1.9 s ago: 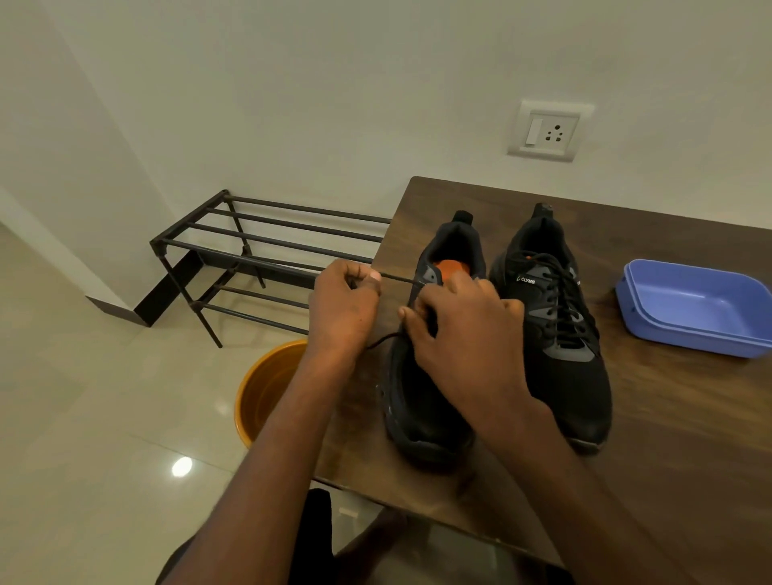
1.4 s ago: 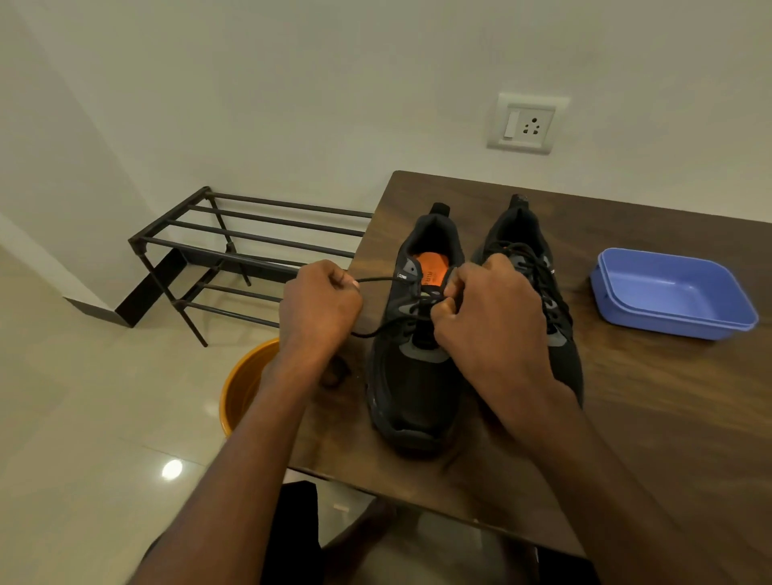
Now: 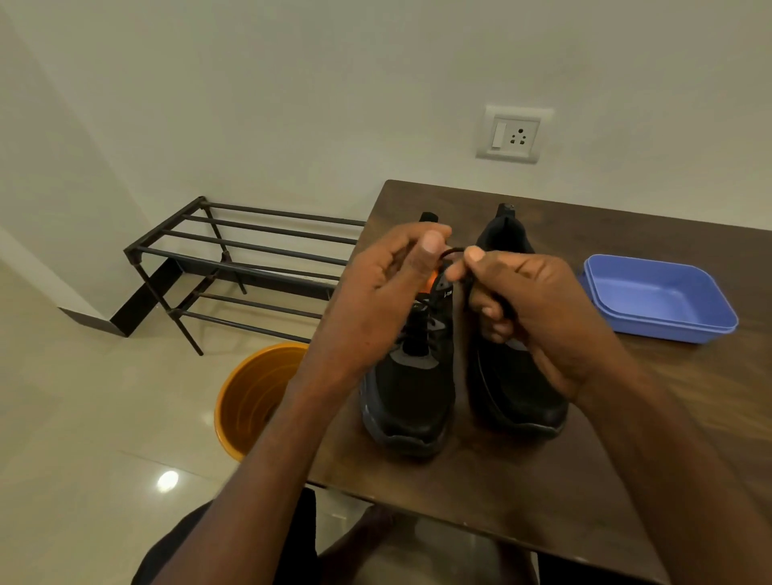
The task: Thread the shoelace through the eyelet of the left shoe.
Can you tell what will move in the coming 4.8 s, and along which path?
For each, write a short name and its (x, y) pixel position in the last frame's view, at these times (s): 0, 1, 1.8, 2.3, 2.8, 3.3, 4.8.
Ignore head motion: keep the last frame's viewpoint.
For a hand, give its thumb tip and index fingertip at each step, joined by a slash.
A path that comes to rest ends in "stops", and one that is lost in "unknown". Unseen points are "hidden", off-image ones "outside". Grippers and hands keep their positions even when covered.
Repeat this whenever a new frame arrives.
black shoelace: (444, 259) (424, 280) (435, 304) (429, 306) (429, 310) (422, 306) (428, 304)
left hand: (429, 243)/(445, 239) (406, 277)/(414, 276) (426, 289)/(433, 281) (422, 295)/(428, 293) (419, 294)/(421, 290) (383, 295)/(422, 272) (389, 287)/(412, 272)
right hand: (477, 251)/(454, 283) (457, 272)/(439, 251) (454, 300)/(436, 281) (449, 300)/(432, 280) (454, 300)/(432, 280) (439, 294)/(439, 289) (471, 285)/(460, 283)

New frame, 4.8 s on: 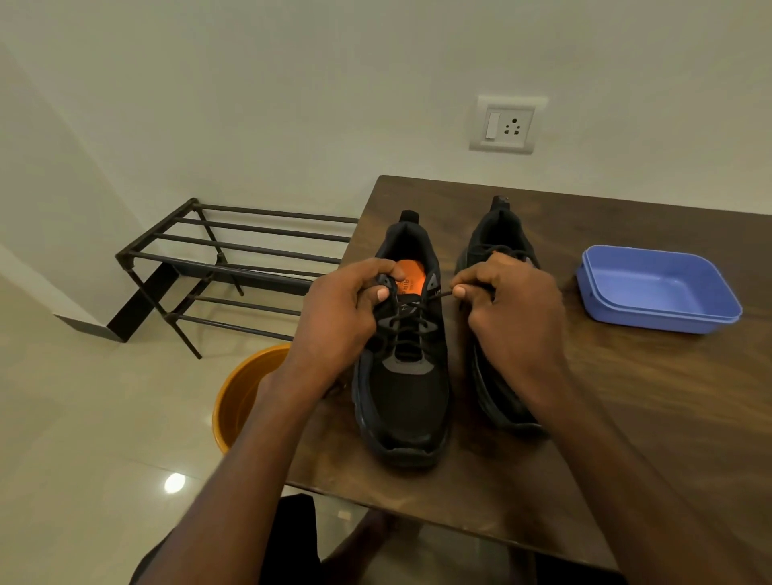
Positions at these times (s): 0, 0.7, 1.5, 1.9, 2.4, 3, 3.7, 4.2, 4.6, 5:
black shoelace: (422, 302) (400, 277) (404, 278) (406, 302) (402, 299) (398, 299) (395, 299) (372, 288) (367, 295) (366, 290)
left hand: (381, 286)/(405, 269) (357, 220)/(418, 240) (376, 262)/(385, 259) (375, 293)/(396, 258) (374, 290)/(387, 263) (380, 280)/(380, 275) (374, 282)/(376, 281) (335, 244)/(345, 248) (342, 254)/(337, 245) (351, 283)/(350, 289)
right hand: (466, 281)/(455, 279) (420, 256)/(401, 242) (429, 268)/(416, 255) (410, 270)/(403, 259) (407, 277)/(396, 268) (400, 282)/(394, 269) (387, 314)/(407, 267) (390, 309)/(405, 278) (383, 308)/(392, 273) (368, 305)/(379, 300)

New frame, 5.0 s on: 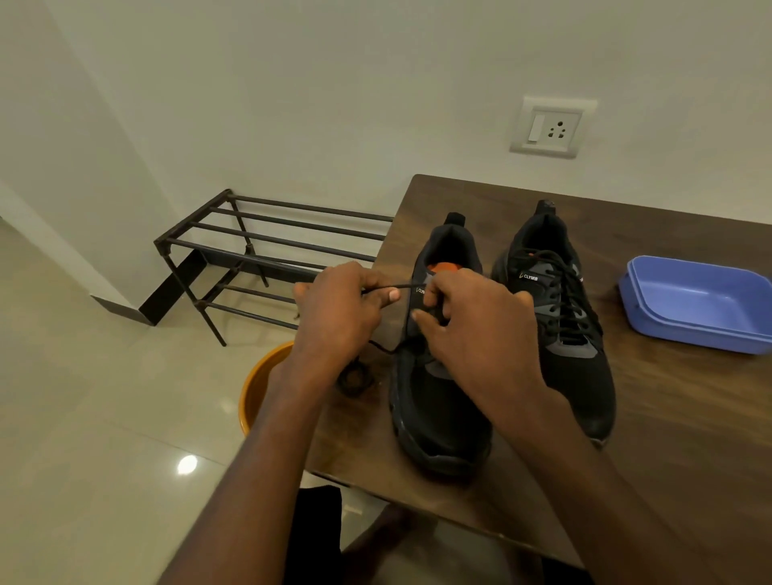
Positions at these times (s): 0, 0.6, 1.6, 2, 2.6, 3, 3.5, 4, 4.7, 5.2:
black shoelace: (408, 289) (471, 289) (466, 302) (461, 303) (462, 299) (462, 307) (458, 316) (467, 311) (466, 300) (465, 301)
left hand: (394, 281)/(392, 287) (437, 231)/(444, 220) (474, 283)/(473, 256) (457, 284)/(464, 273) (458, 285)/(470, 276) (459, 291)/(471, 290) (457, 290)/(469, 296) (456, 292)/(468, 297) (431, 269)/(439, 276) (425, 273)/(436, 272)
right hand: (414, 305)/(425, 300) (536, 254)/(508, 252) (490, 282)/(471, 274) (482, 276)/(464, 267) (488, 288)/(471, 276) (489, 293)/(475, 283) (483, 298)/(469, 288) (485, 294)/(478, 282) (641, 231)/(637, 224) (596, 248)/(594, 237)

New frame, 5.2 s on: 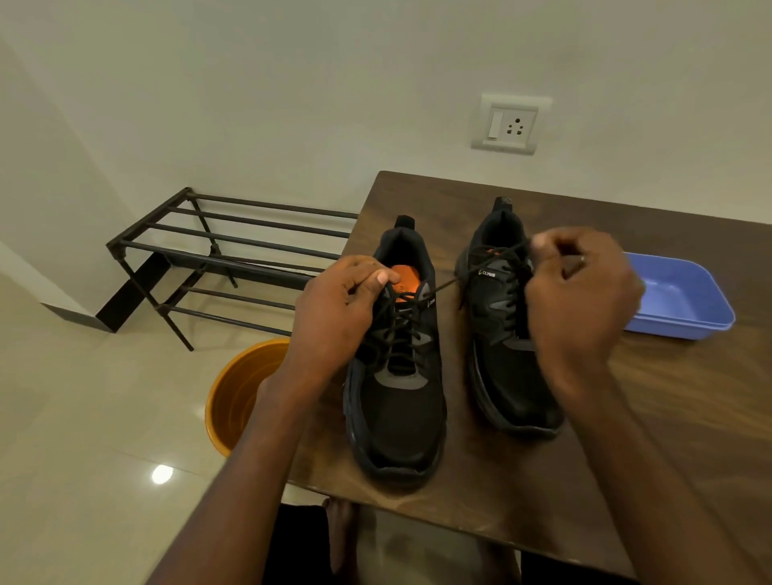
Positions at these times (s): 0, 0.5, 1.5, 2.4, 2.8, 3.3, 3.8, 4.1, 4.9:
black shoelace: (422, 299) (417, 303) (413, 303) (373, 324) (390, 328) (408, 291) (417, 298) (393, 307) (403, 303)
left hand: (382, 272)/(394, 271) (374, 297)/(375, 275) (375, 293)/(376, 286) (368, 278)/(376, 294) (367, 315)/(364, 326) (408, 315)/(413, 302) (417, 282)/(420, 262) (389, 266)/(396, 279) (387, 288)/(381, 288)
right hand: (544, 244)/(542, 234) (498, 263)/(496, 252) (454, 285)/(457, 281) (378, 323)/(381, 314) (401, 317)/(406, 292) (449, 259)/(426, 245) (428, 270)/(409, 265) (398, 292)/(405, 295) (412, 308)/(429, 284)

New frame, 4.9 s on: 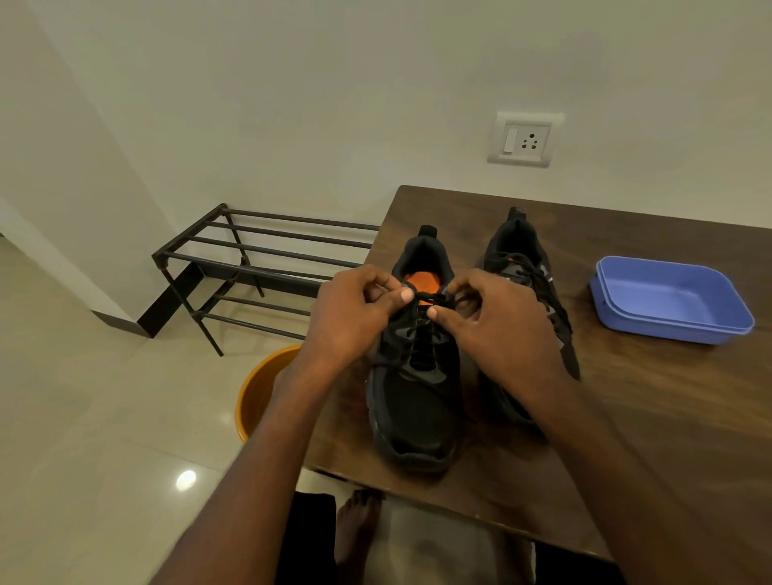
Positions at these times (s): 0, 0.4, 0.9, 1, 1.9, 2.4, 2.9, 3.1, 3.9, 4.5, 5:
left hand: (407, 290)/(401, 291) (390, 285)/(385, 298) (402, 265)/(401, 275) (408, 260)/(411, 274) (423, 286)/(423, 285) (418, 283)/(421, 285) (421, 298)/(415, 295) (415, 287)/(419, 287) (410, 286)/(409, 286) (403, 281)/(401, 282) (396, 290)/(394, 288)
right hand: (430, 307)/(446, 286) (470, 286)/(473, 291) (441, 286)/(443, 297) (440, 270)/(431, 282) (438, 276)/(435, 273) (441, 267)/(432, 278) (441, 262)/(433, 272) (434, 265)/(429, 275) (417, 280)/(420, 285) (459, 291)/(460, 294) (486, 301)/(494, 288)

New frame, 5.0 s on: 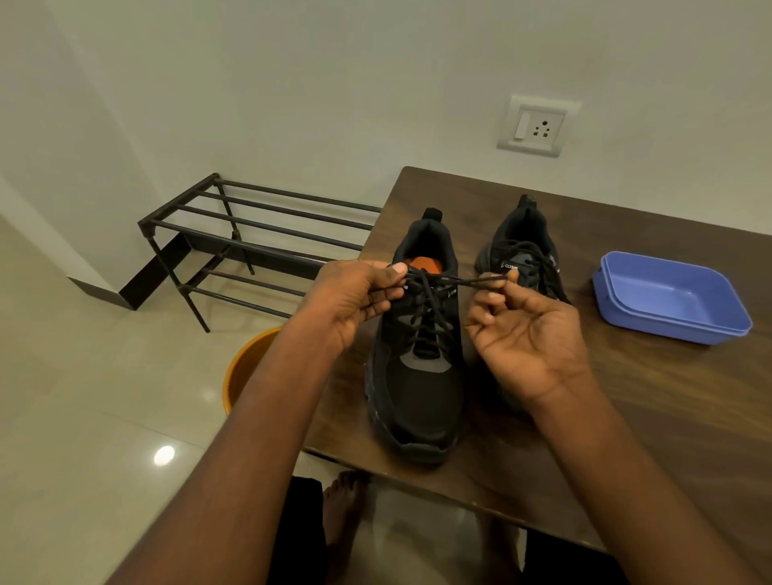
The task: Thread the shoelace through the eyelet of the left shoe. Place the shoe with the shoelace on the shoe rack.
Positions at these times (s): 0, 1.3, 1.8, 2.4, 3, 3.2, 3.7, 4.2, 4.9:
black sneaker with orange insole: (421, 341) (421, 341) (445, 329) (459, 328) (442, 351) (448, 361) (475, 357) (480, 354) (314, 199)
black sneaker with orange insole: (527, 296) (527, 296) (537, 325) (560, 333) (512, 310) (482, 295) (395, 327) (391, 334) (243, 181)
black shoelace: (431, 283) (435, 290) (447, 282) (463, 281) (444, 314) (450, 323) (493, 307) (492, 303) (329, 173)
left hand: (403, 272)/(401, 269) (374, 264)/(370, 265) (435, 295)/(421, 304) (566, 227)/(571, 223) (480, 234)/(470, 232) (433, 237)/(421, 243) (364, 319)/(357, 312) (366, 331)/(358, 341) (229, 192)/(232, 205)
right hand: (497, 288)/(506, 275) (515, 276)/(523, 283) (505, 315)/(552, 276) (384, 348)/(391, 316) (402, 390)/(405, 330) (401, 392)/(421, 344) (456, 366)/(498, 350) (484, 372)/(509, 357) (322, 204)/(336, 187)

